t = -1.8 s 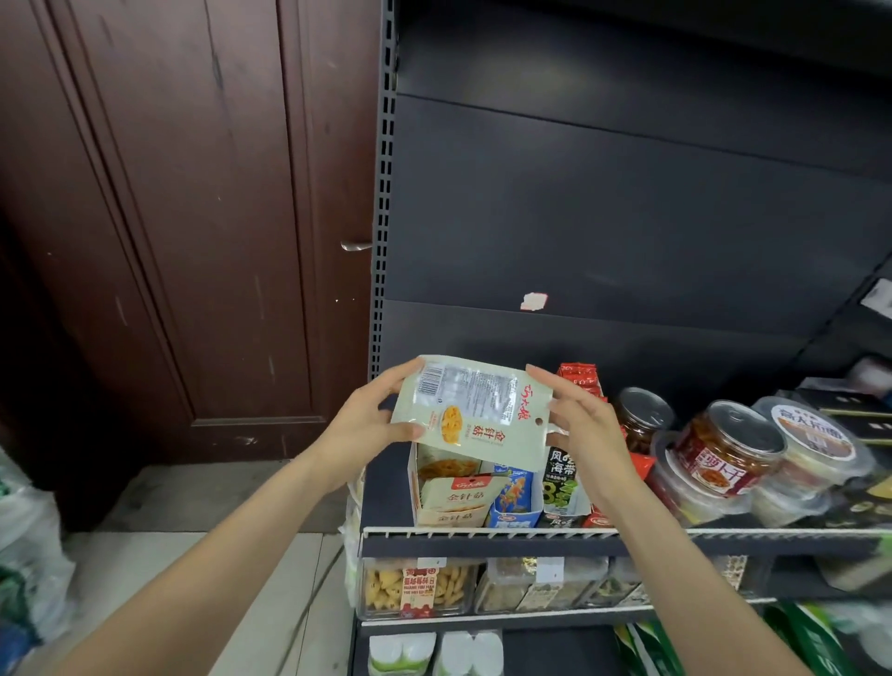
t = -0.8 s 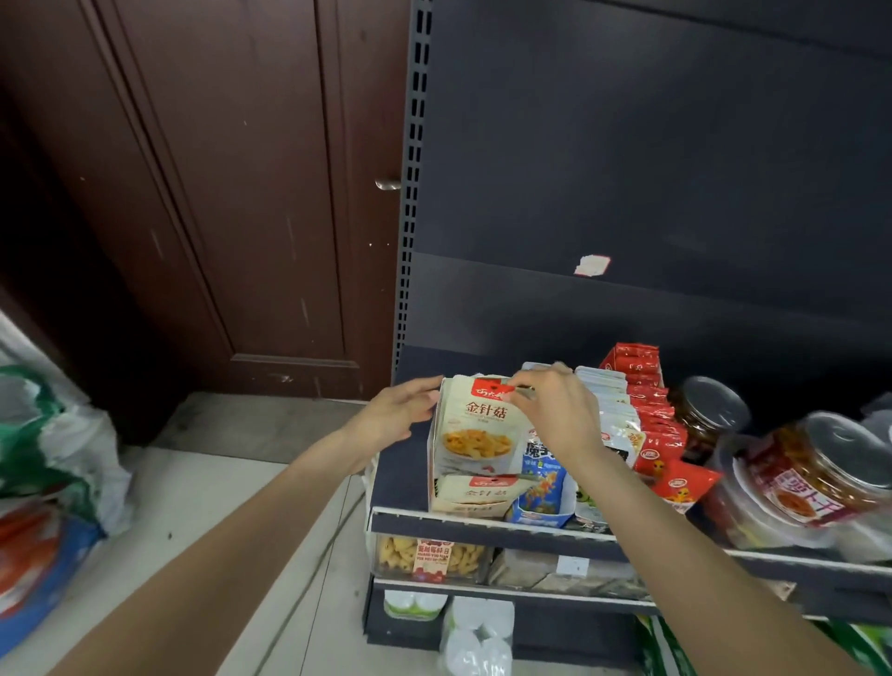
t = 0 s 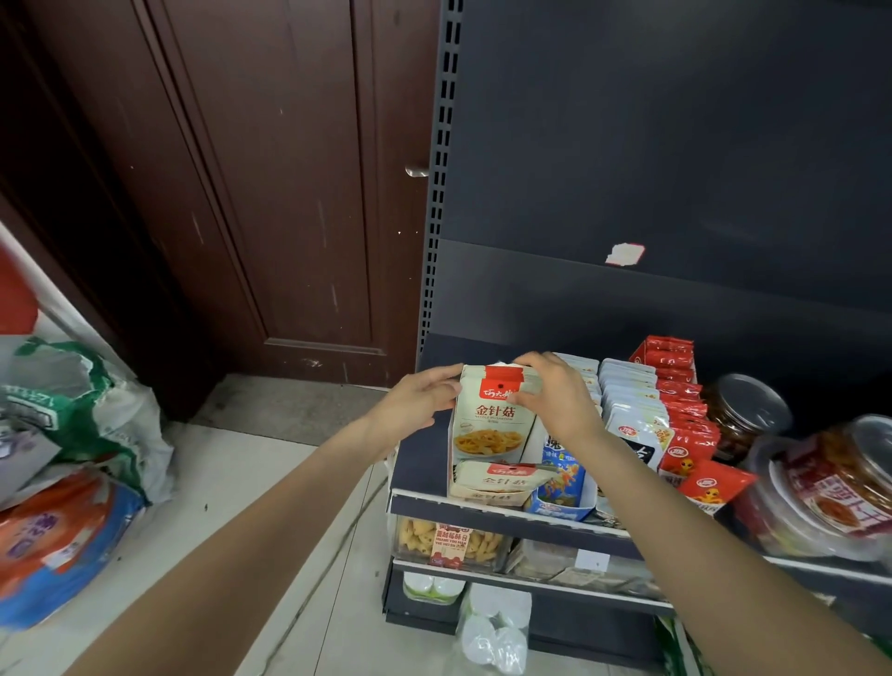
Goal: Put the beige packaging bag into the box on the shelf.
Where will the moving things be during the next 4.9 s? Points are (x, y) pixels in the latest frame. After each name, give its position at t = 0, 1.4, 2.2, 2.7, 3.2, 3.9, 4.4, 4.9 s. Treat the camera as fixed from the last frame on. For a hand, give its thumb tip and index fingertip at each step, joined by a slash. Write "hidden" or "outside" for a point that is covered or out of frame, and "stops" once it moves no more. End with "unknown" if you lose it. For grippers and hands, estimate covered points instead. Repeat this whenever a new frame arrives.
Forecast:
beige enoki mushroom pouch: (493, 415) (488, 433) (488, 433) (488, 433) (488, 433) (488, 433) hidden hidden
beige enoki mushroom pouch: hidden (518, 406) (501, 383) (510, 401) (513, 390) (526, 399) (510, 410) (494, 415)
left hand: (464, 381)/(467, 364) (470, 382)/(481, 401) (465, 394)/(455, 311) (466, 405)/(468, 383) (473, 391)/(475, 370) (466, 385)/(468, 356) (471, 389)/(471, 358) (472, 397)/(472, 360)
right hand: (504, 394)/(512, 362) (566, 388)/(559, 383) (562, 410)/(583, 336) (578, 396)/(567, 382) (595, 378)/(583, 364) (582, 387)/(581, 373) (554, 386)/(541, 355) (521, 387)/(520, 368)

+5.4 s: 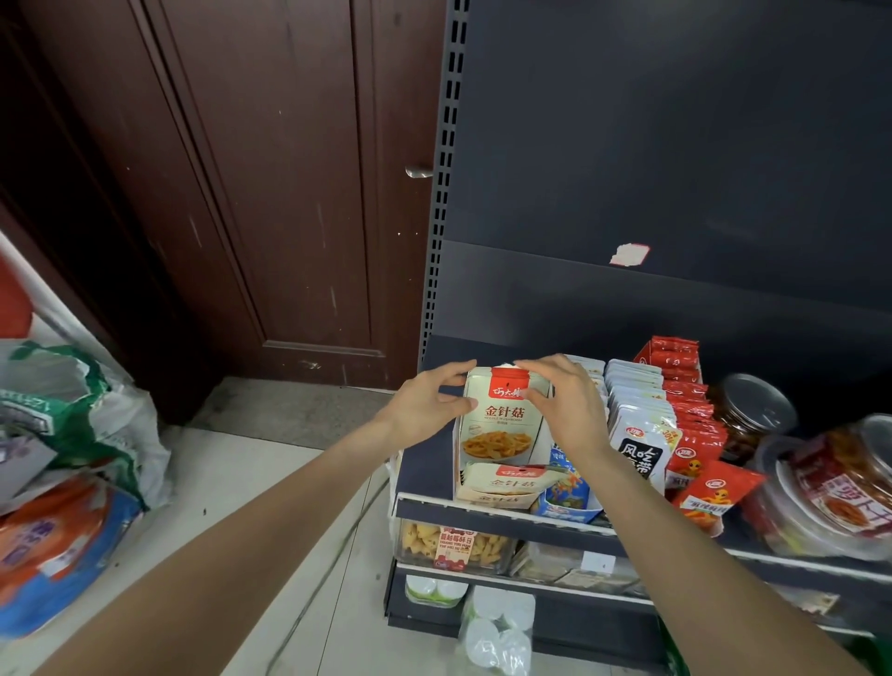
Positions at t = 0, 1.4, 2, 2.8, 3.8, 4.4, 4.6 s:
beige enoki mushroom pouch: (502, 417) (484, 461) (484, 461) (484, 461) (484, 461) hidden hidden
beige enoki mushroom pouch: hidden (541, 498) (510, 467) (477, 506) (516, 460) (496, 434) (492, 428)
left hand: (477, 400)/(477, 358) (465, 382)/(475, 387) (459, 391)/(464, 338) (445, 420)/(454, 339) (466, 410)/(485, 397) (470, 384)/(479, 372) (471, 398)/(479, 349)
right hand: (523, 388)/(520, 359) (594, 392)/(583, 385) (626, 389)/(609, 351) (610, 416)/(599, 360) (573, 382)/(570, 384) (536, 385)/(526, 382) (534, 385)/(524, 370)

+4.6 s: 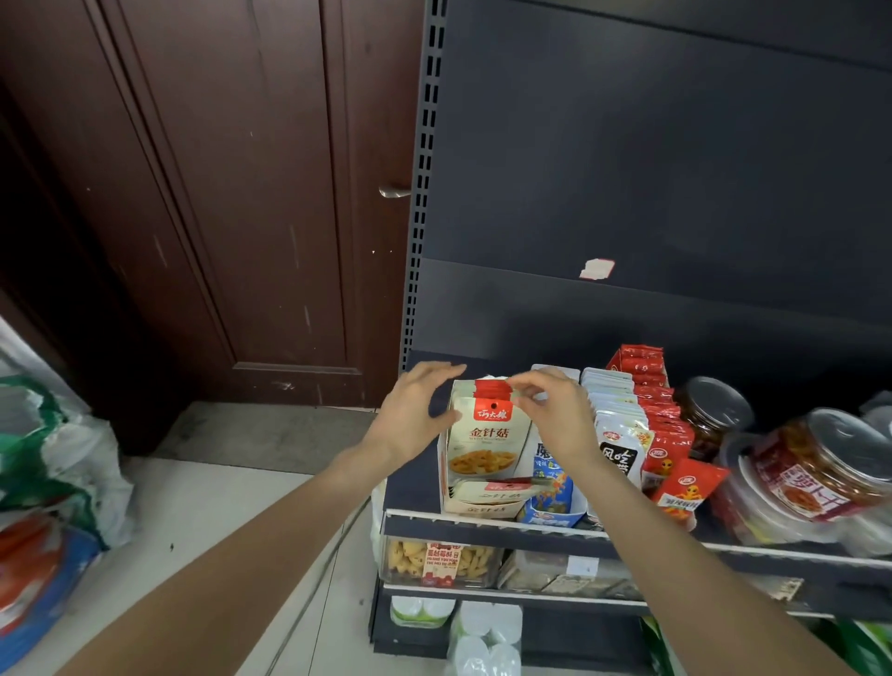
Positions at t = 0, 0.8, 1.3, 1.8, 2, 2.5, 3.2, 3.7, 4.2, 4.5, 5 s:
beige enoki mushroom pouch: (486, 436) (485, 422) (491, 430) (488, 471) (488, 471) (488, 471) (488, 471) (488, 471) (488, 471) (488, 471) hidden
beige enoki mushroom pouch: hidden hidden hidden (491, 533) (493, 542) (501, 530) (533, 456) (539, 490) (547, 424) (532, 445) (493, 428)
left hand: (457, 410)/(462, 362) (456, 425)/(468, 377) (460, 428)/(467, 368) (467, 445)/(458, 387) (471, 440)/(459, 392) (454, 426)/(456, 404) (451, 408)/(459, 361) (451, 421)/(458, 334) (449, 397)/(464, 383) (458, 379)/(455, 363) (450, 373)/(459, 372)
right hand: (516, 395)/(506, 381) (505, 396)/(497, 376) (505, 401)/(503, 366) (511, 480)/(500, 461) (517, 467)/(503, 466) (529, 442)/(520, 441) (606, 398)/(596, 369) (591, 419)/(608, 358) (596, 376)/(584, 365) (552, 401)/(544, 393) (506, 399)/(504, 374)

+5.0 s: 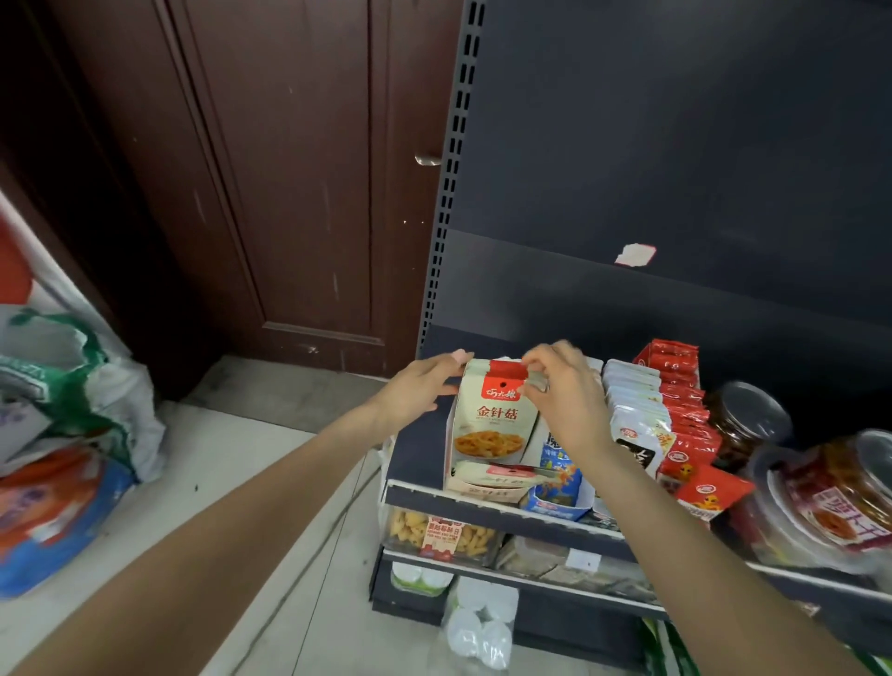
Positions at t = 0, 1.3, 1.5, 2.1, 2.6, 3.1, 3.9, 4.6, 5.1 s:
beige enoki mushroom pouch: (495, 411) (481, 505) (481, 505) (481, 505) (481, 505) (481, 505) hidden hidden hidden
beige enoki mushroom pouch: hidden (476, 543) (497, 539) (578, 484) (558, 572) (535, 496) (509, 422) (495, 419) (480, 481)
left hand: (463, 350)/(473, 351) (467, 398)/(469, 378) (468, 397)/(472, 383) (484, 385)/(495, 369) (468, 419)/(492, 329) (448, 418)/(474, 372) (456, 343)/(471, 361) (459, 343)/(473, 360) (468, 397)/(467, 391)
right hand: (520, 384)/(520, 357) (514, 468)/(512, 466) (533, 453)/(529, 452) (649, 395)/(644, 380) (606, 442)/(627, 381) (620, 415)/(606, 396) (521, 381)/(518, 365) (498, 389)/(506, 355) (495, 478)/(492, 437)

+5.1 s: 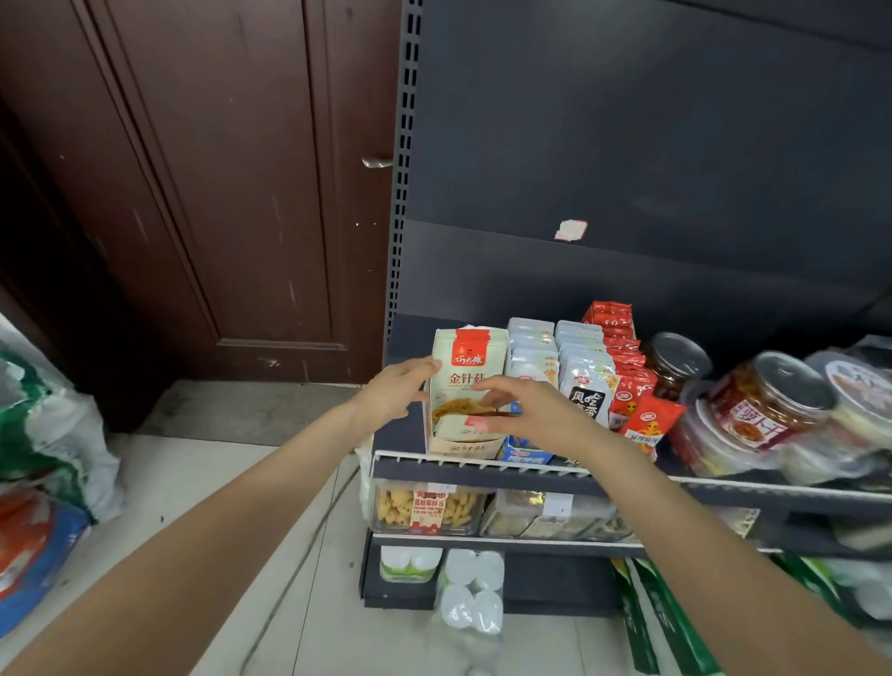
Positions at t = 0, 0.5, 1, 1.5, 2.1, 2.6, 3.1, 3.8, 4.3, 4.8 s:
beige enoki mushroom pouch: (467, 428) (488, 411) (491, 338) (489, 324) (491, 336) (490, 365) (465, 364) (464, 364) (466, 383) (466, 383)
beige enoki mushroom pouch: hidden hidden hidden hidden hidden hidden hidden hidden (472, 428) (498, 351)
left hand: (442, 358)/(439, 358) (439, 358)/(439, 368) (441, 350)/(449, 333) (439, 350)/(439, 275) (437, 369)/(449, 320) (436, 357)/(435, 325) (436, 353)/(438, 330) (442, 360)/(440, 328) (442, 384)/(440, 356) (445, 339)/(443, 364)
right hand: (474, 424)/(467, 392) (496, 391)/(496, 394) (548, 330)/(541, 320) (546, 355)/(554, 291) (560, 332)/(546, 313) (529, 346)/(520, 341) (482, 348)/(484, 310) (489, 353)/(487, 332) (497, 417)/(491, 413) (545, 335)/(534, 324)

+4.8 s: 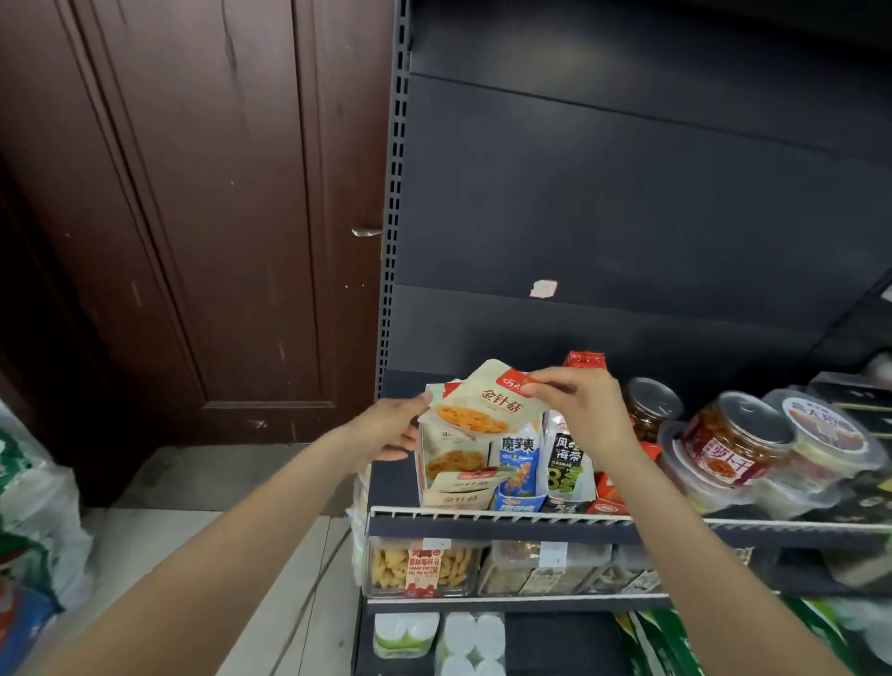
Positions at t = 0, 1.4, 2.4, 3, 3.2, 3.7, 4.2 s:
beige enoki mushroom pouch: (484, 401) (478, 396) (458, 420) (460, 424) (456, 414) stops
beige enoki mushroom pouch: hidden hidden hidden hidden (463, 476) (462, 480) (463, 454)
left hand: (435, 392)/(434, 416) (431, 422)/(440, 405) (416, 383)/(428, 384) (422, 391)/(427, 388) (426, 400)/(427, 396) (427, 404)/(430, 406) (439, 419)/(427, 404)
right hand: (524, 386)/(514, 376) (530, 381)/(522, 373) (459, 408)/(464, 366) (469, 412)/(474, 369) (481, 427)/(476, 410) (483, 464)/(476, 459) (476, 421)/(475, 422)

